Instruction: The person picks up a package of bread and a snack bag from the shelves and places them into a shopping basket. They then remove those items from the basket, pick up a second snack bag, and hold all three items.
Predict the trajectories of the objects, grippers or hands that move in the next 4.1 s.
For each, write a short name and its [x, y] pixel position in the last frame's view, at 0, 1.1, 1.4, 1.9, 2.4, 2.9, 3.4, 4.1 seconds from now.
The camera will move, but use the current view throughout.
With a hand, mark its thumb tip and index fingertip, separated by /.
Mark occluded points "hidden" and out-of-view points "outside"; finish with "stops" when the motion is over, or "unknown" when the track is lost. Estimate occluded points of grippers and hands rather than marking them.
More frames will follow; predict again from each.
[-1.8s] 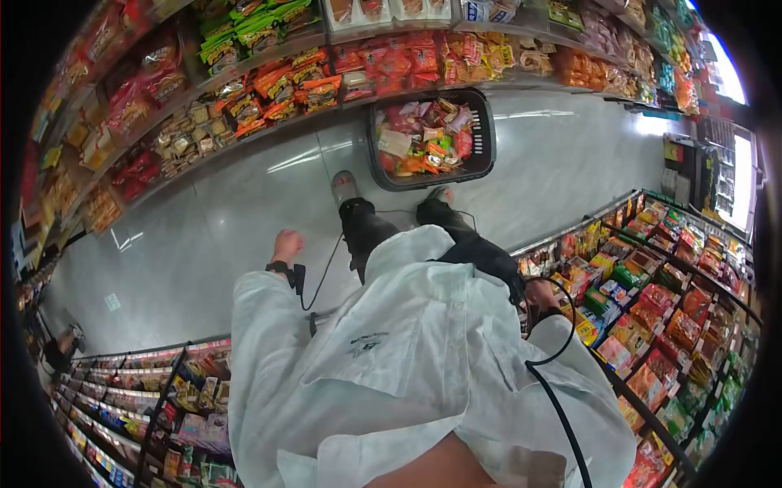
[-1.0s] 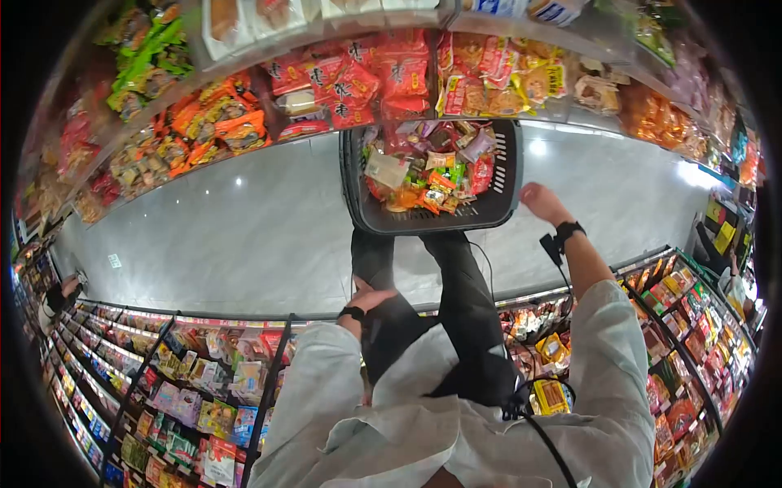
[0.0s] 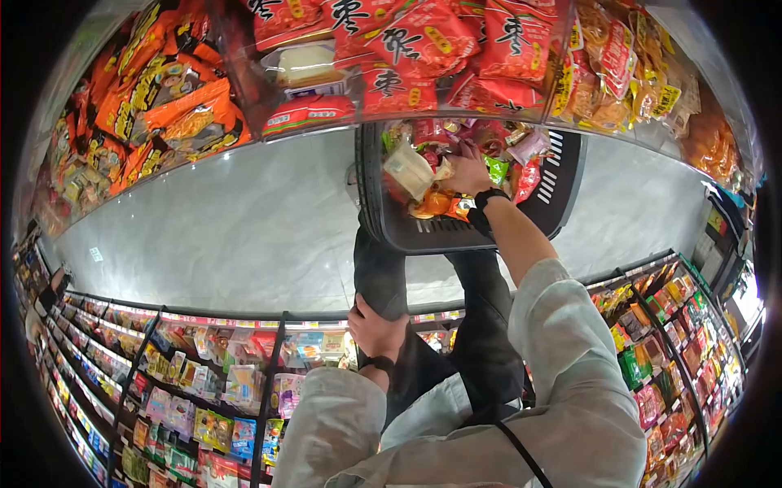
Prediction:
red snack packet with gold label: hidden hidden hidden [527, 217] outside outside outside outside
glossy red snack packet: [525, 181] [526, 177] [526, 175] [528, 198] [471, 487] outside outside outside
small tan and yellow snack packet: hidden [471, 131] [475, 154] [536, 261] outside outside outside outside
left hand: [401, 316]/[358, 295] [403, 318]/[361, 297] [403, 315]/[361, 295] [407, 310]/[360, 288] outside outside outside outside/[218, 487]
right hand: [443, 184]/[446, 152] [464, 151]/[468, 134] [463, 168]/[474, 150] [520, 275]/[529, 256] outside outside outside outside

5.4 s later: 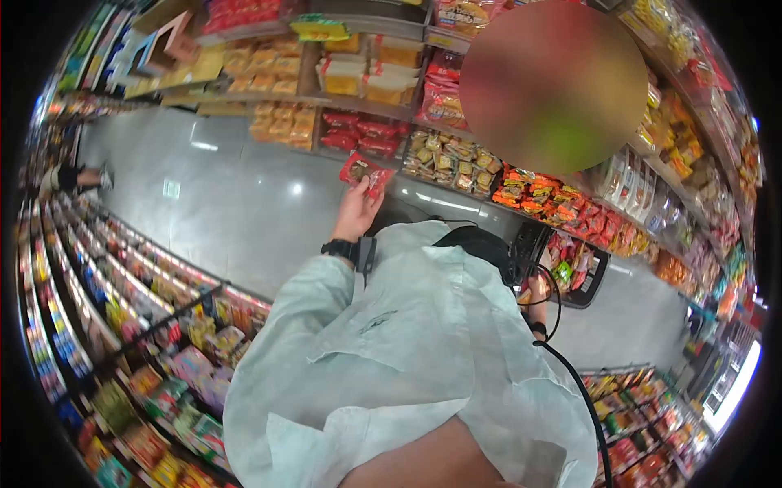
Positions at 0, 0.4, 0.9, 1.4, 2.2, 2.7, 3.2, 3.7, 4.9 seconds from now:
red snack packet with gold label: [365, 173] [386, 152] [374, 146] [379, 152] [379, 152] [379, 152] [379, 152] [379, 152] hidden
glossy red snack packet: hidden hidden hidden hidden [392, 239] [326, 137] [342, 139] [342, 139] hidden
small tan and yellow snack packet: hidden hidden hidden hidden [397, 284] [383, 358] [386, 369] [390, 383] [506, 417]
left hand: [365, 178]/[371, 176] [382, 158]/[379, 162] [374, 158]/[371, 144] [344, 179]/[343, 174] [384, 235]/[394, 216] [318, 143]/[319, 134] [331, 160]/[331, 145] [351, 308]/[364, 298] [504, 418]/[516, 412]
right hand: [531, 277]/[527, 278] [465, 341]/[463, 343] [415, 364]/[414, 365] [446, 346]/[450, 343] [388, 290]/[396, 267] [379, 346]/[383, 350] [367, 359]/[367, 360] [374, 377]/[395, 375] [496, 422]/[509, 416]

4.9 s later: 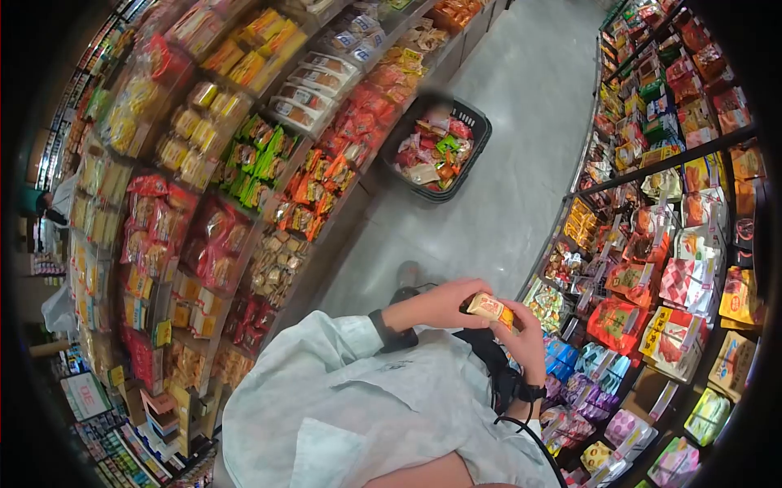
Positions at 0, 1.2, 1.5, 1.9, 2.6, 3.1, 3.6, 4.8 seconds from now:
small tan and yellow snack packet: [491, 310] [627, 192] [626, 137] [603, 76] [576, 19] outside outside hidden
left hand: [484, 317]/[491, 294] [633, 189]/[623, 182] [633, 132]/[622, 128] [606, 77]/[597, 68] [579, 21]/[569, 15] outside outside outside
right hand: [493, 326]/[499, 303] [628, 207]/[625, 194] [629, 155]/[626, 147] [610, 87]/[607, 77] [584, 25]/[576, 18] [553, 2]/[550, 1] outside outside

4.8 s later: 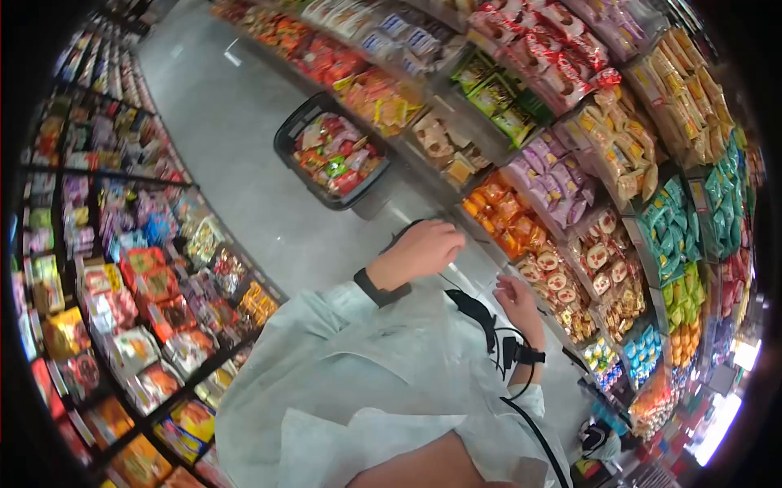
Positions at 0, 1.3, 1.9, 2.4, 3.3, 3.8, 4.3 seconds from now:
left hand: [453, 250]/[455, 246] [248, 224]/[251, 221] [277, 188]/[274, 197] [282, 186]/[273, 180] stops
right hand: [497, 293]/[501, 279] [412, 270]/[412, 271] [367, 124]/[369, 126] [343, 135]/[344, 126] [326, 140]/[333, 132] [324, 133]/[335, 136] [329, 130]/[344, 135]

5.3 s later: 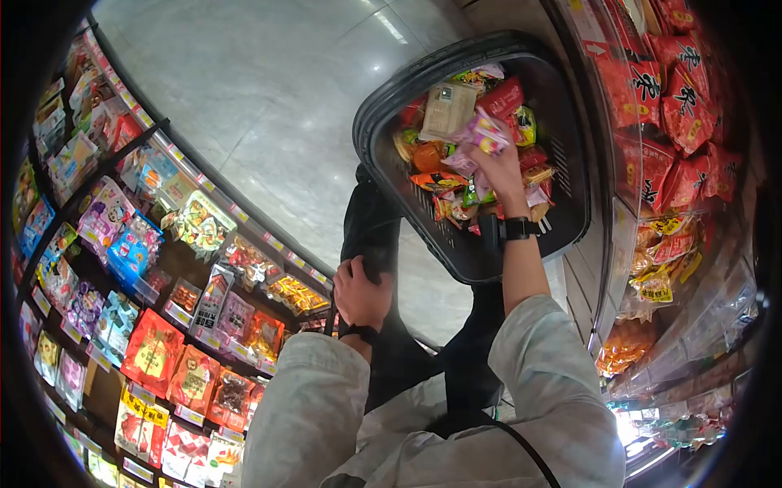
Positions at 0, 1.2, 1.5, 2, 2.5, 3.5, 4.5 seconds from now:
clear-wrapped bread package: [448, 111] [480, 101] [486, 98] [477, 92] [497, 104] outside outside
lilac snack bags: [481, 138] [502, 104] [509, 108] [500, 101] [517, 125] hidden outside
plump red snack bag: [501, 99] hidden hidden hidden hidden outside outside
left hand: [380, 274]/[359, 258] [379, 270]/[359, 255] [378, 271]/[358, 256] [375, 272]/[356, 258] [376, 274]/[356, 260] [341, 362]/[336, 336] outside
right hand: [467, 146]/[484, 119] [509, 90]/[505, 89] [521, 93]/[512, 89] [512, 87]/[506, 83] [543, 115]/[526, 102] unknown

